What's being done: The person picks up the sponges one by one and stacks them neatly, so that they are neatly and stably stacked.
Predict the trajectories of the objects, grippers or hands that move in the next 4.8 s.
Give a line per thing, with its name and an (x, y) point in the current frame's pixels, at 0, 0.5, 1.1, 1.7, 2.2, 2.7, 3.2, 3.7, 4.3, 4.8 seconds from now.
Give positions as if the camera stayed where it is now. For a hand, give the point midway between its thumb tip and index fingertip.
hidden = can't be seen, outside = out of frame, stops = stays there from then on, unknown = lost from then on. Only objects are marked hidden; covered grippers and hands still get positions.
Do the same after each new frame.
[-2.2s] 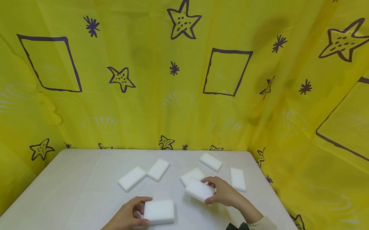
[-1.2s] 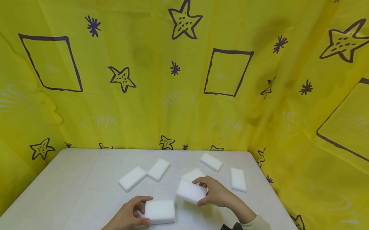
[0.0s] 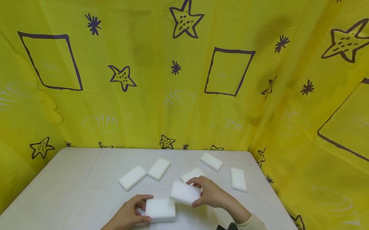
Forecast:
white rectangular sponge: (185, 193) (181, 196) (176, 200) (172, 203) (169, 204) (166, 205) (164, 207) (161, 208) stops
white rectangular sponge: (160, 210) (160, 211) (159, 212) (158, 214) (159, 216) (160, 218) (160, 220) stops
right hand: (192, 197) (188, 200) (183, 204) (180, 206) (176, 208) (173, 208) (170, 209) (168, 210) stops

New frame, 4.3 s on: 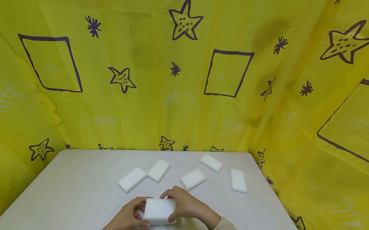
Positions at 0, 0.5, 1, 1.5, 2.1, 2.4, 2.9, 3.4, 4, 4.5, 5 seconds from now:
right hand: (167, 212) (167, 212) (166, 211) (166, 212) (166, 211) (167, 211) (173, 193) (192, 174) (198, 175) (198, 178) (199, 179)

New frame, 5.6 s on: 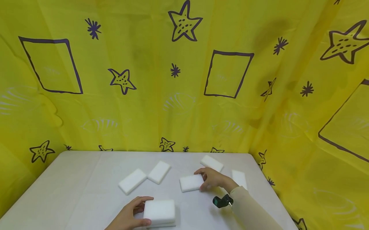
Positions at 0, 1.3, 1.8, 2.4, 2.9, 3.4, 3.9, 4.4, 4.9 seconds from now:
white rectangular sponge: (191, 183) (187, 183) (186, 185) (184, 188) (182, 191) (181, 192) (179, 193) (177, 196) (173, 199)
right hand: (200, 183) (196, 185) (195, 187) (194, 190) (191, 193) (190, 194) (189, 195) (187, 197) (183, 201)

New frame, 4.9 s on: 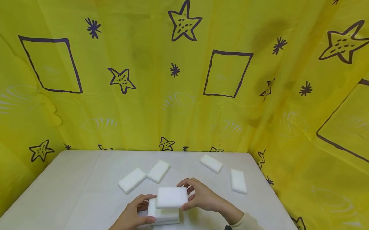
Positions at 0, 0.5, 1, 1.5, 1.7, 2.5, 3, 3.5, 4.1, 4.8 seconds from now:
white rectangular sponge: (163, 211) (164, 214) (163, 216) stops
white rectangular sponge: (172, 197) (170, 201) (169, 203) (167, 204) (166, 205) (164, 205) stops
right hand: (182, 200) (180, 202) (179, 204) (178, 205) (177, 206) (174, 207) stops

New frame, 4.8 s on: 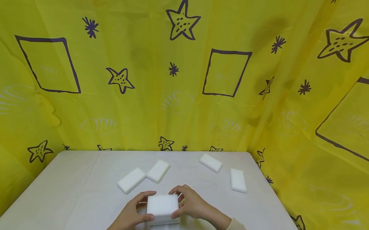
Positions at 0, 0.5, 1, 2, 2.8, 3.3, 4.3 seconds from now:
right hand: (173, 208) (173, 207) (181, 195) (226, 176) (244, 175) (240, 178) (238, 177)

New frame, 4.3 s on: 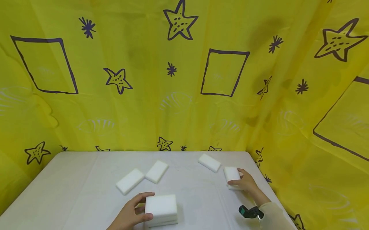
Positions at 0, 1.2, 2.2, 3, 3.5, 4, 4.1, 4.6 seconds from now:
white rectangular sponge: (233, 178) (230, 178) (224, 180) (217, 180) (212, 177) (206, 179) (206, 179) (197, 181)
right hand: (236, 177) (234, 179) (229, 182) (222, 182) (217, 181) (212, 183) (211, 184) (203, 185)

